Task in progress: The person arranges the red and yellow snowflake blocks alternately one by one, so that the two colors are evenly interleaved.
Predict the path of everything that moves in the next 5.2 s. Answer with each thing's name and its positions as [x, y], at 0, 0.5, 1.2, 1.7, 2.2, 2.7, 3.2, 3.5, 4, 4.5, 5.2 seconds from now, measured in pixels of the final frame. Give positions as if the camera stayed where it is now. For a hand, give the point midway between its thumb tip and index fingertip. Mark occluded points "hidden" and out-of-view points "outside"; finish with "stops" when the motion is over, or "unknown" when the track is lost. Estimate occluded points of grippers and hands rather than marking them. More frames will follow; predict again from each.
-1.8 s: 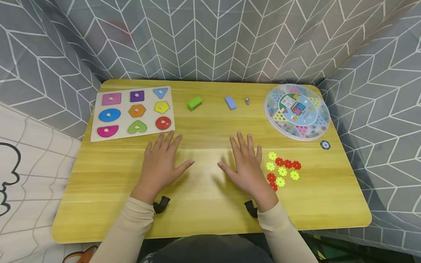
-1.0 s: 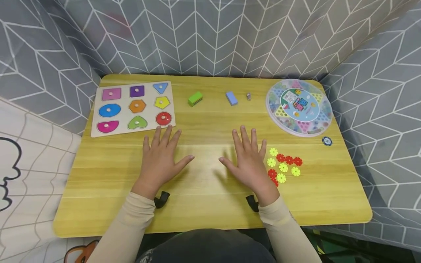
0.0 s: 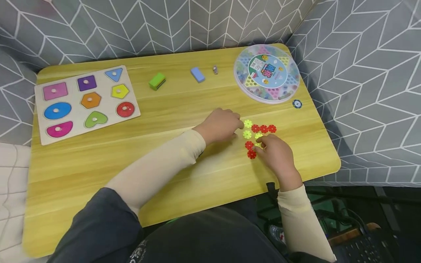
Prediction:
yellow snowflake block: [247, 134] hidden hidden hidden [228, 138] [174, 130] [141, 139] [139, 139] [140, 141] hidden hidden
red snowflake block: [249, 145] [249, 145] [249, 145] [247, 145] [243, 144] [209, 132] [166, 133] [158, 136] [155, 136] [157, 137] [163, 138]
left hand: [235, 133] [246, 133] [240, 133] [236, 134] [225, 139] [177, 129] [144, 135] [142, 136] [143, 138] [148, 139] [160, 140]
right hand: [255, 146] [250, 148] [248, 148] [247, 147] [243, 144] [208, 130] [165, 131] [158, 135] [155, 133] [157, 128] [244, 123]

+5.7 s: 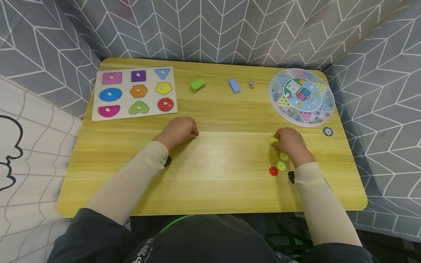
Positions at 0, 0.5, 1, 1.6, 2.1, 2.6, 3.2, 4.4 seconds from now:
yellow snowflake block: [274, 140] [263, 135] [247, 138] [252, 141] [264, 136] [270, 137] [268, 135] [201, 133]
right hand: [273, 142] [260, 137] [246, 139] [252, 142] [262, 137] [269, 139] [264, 135] [202, 130]

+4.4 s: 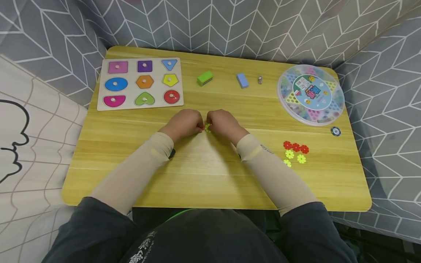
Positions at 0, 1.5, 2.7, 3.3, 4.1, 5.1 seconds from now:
red snowflake block: [287, 145] [287, 145] [288, 143] [286, 141] [223, 126] [218, 128]
left hand: [200, 130] [200, 130] [209, 130] stops
right hand: [208, 125] [222, 118] [285, 142] [284, 143] [221, 126] [218, 126]

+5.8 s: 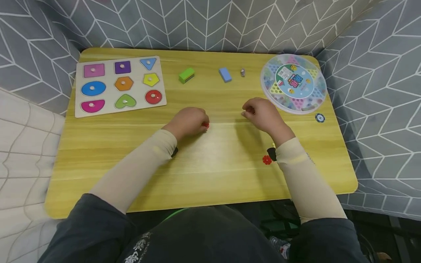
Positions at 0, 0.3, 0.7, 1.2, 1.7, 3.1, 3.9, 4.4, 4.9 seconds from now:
yellow snowflake block: [277, 144] [277, 144] [276, 143] [276, 143] [257, 127] [213, 127] [217, 126] stops
left hand: [203, 129] [205, 129] [205, 129] [204, 130] [205, 130] [206, 129] [208, 128] [212, 130] [212, 130]
right hand: [242, 112] [264, 121] [274, 142] [274, 144] [255, 126] [212, 123] [227, 117] [273, 126] [281, 136]

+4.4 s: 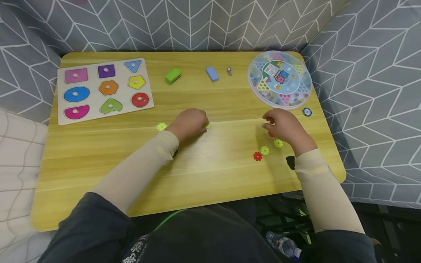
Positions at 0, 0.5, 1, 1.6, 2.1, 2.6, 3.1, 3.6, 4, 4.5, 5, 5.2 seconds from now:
red snowflake block: [272, 134] [273, 131] [262, 127] [215, 124] [211, 124] [211, 125] [211, 125] [215, 125] stops
left hand: [201, 130] [201, 130] [201, 131] [201, 131] [200, 130] [200, 130] [201, 130] [200, 130] [205, 129] [212, 129] stops
right hand: [262, 123] [270, 132] [259, 127] [214, 124] [210, 123] [210, 123] [210, 123] [229, 112] [273, 125] [275, 144] stops

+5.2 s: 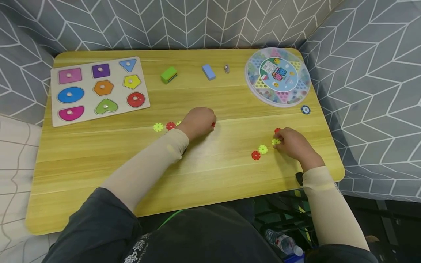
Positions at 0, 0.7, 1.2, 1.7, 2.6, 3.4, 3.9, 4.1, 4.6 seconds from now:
yellow snowflake block: [276, 142] [242, 123] [221, 123] [218, 124] [220, 125] hidden hidden hidden hidden
left hand: [208, 129] [208, 128] [208, 128] [209, 127] [211, 128] [217, 127] stops
right hand: [274, 143] [242, 121] [221, 120] [218, 120] [268, 119] [278, 133] stops

